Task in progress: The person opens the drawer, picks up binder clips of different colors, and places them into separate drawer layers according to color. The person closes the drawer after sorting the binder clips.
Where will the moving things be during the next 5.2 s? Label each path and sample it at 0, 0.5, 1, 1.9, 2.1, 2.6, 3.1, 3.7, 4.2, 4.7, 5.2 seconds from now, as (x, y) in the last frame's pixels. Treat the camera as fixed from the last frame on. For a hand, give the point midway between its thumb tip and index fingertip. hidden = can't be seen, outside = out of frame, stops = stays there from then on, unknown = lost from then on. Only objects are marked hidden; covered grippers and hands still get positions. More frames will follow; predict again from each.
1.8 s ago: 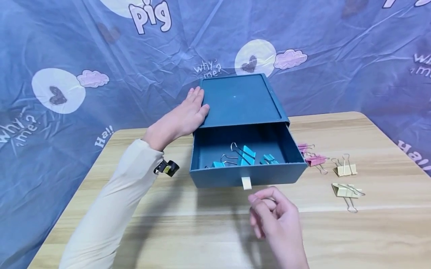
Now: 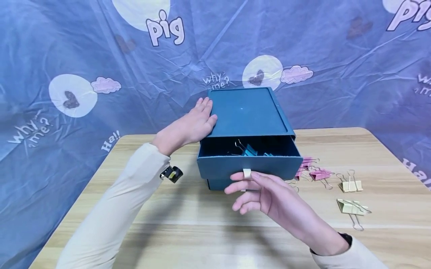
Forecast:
upper blue drawer with white tab: (249, 160) (248, 153) (247, 148) stops
lower blue drawer with white tab: (222, 185) (222, 185) (222, 185) (222, 185) (243, 171) (243, 173) (245, 176) (247, 181) (248, 186) (248, 189) (248, 192)
right hand: (244, 178) (242, 163) (242, 154) (241, 177) (243, 172) (242, 175) (242, 184) (242, 198) (243, 209) (243, 215) (243, 221)

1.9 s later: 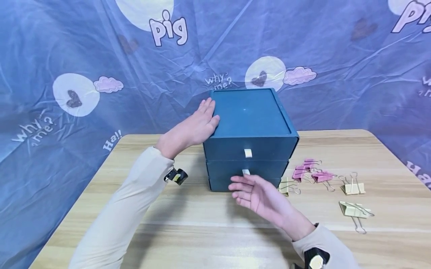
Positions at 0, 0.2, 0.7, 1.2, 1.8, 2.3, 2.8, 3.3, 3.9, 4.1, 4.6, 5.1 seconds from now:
lower blue drawer with white tab: (246, 173) (246, 175) (246, 175) (247, 177) (248, 183) (248, 188) (248, 191) (250, 193) stops
right hand: (243, 178) (245, 173) (244, 177) (245, 185) (244, 199) (245, 210) (245, 217) (245, 223) (247, 235) (264, 238) (324, 188) (307, 172)

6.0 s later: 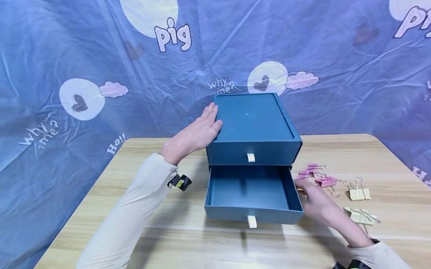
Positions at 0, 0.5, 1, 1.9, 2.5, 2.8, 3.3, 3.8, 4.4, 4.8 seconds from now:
pale yellow binder clip: hidden hidden hidden (297, 192) (300, 189) (301, 185) (308, 170) (315, 166) (290, 182) (279, 182)
right hand: (295, 195) (293, 198) (295, 196) (294, 194) (299, 190) (305, 185) (315, 172) (321, 171) (297, 187) (282, 187)

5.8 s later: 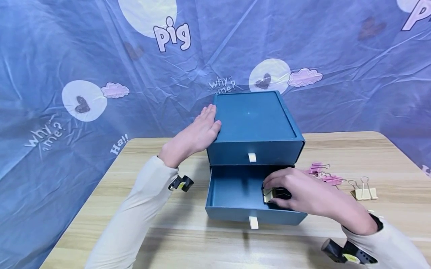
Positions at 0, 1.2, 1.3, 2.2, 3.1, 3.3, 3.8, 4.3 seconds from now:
right hand: (273, 198) (277, 189) (290, 187) (367, 205) (366, 209) stops

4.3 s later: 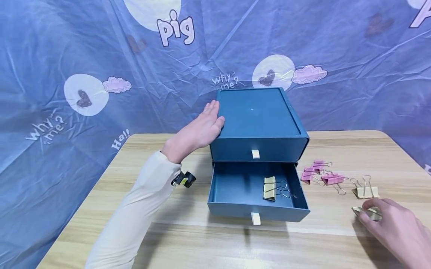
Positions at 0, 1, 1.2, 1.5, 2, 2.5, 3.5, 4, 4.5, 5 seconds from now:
pale yellow binder clip: (366, 214) (364, 212) (361, 212) (359, 212) (352, 208) (341, 192) (280, 188) (247, 187) (235, 188) (234, 191)
right hand: (368, 210) (366, 210) (364, 211) (362, 214) (356, 209) (348, 198) (290, 197) (250, 193) (235, 193) (234, 195)

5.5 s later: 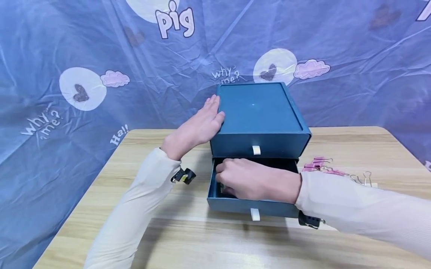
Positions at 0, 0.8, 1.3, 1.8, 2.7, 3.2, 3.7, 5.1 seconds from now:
right hand: (225, 189) (223, 190) (225, 188) (227, 188) (260, 175) (314, 167) (357, 171) (369, 181)

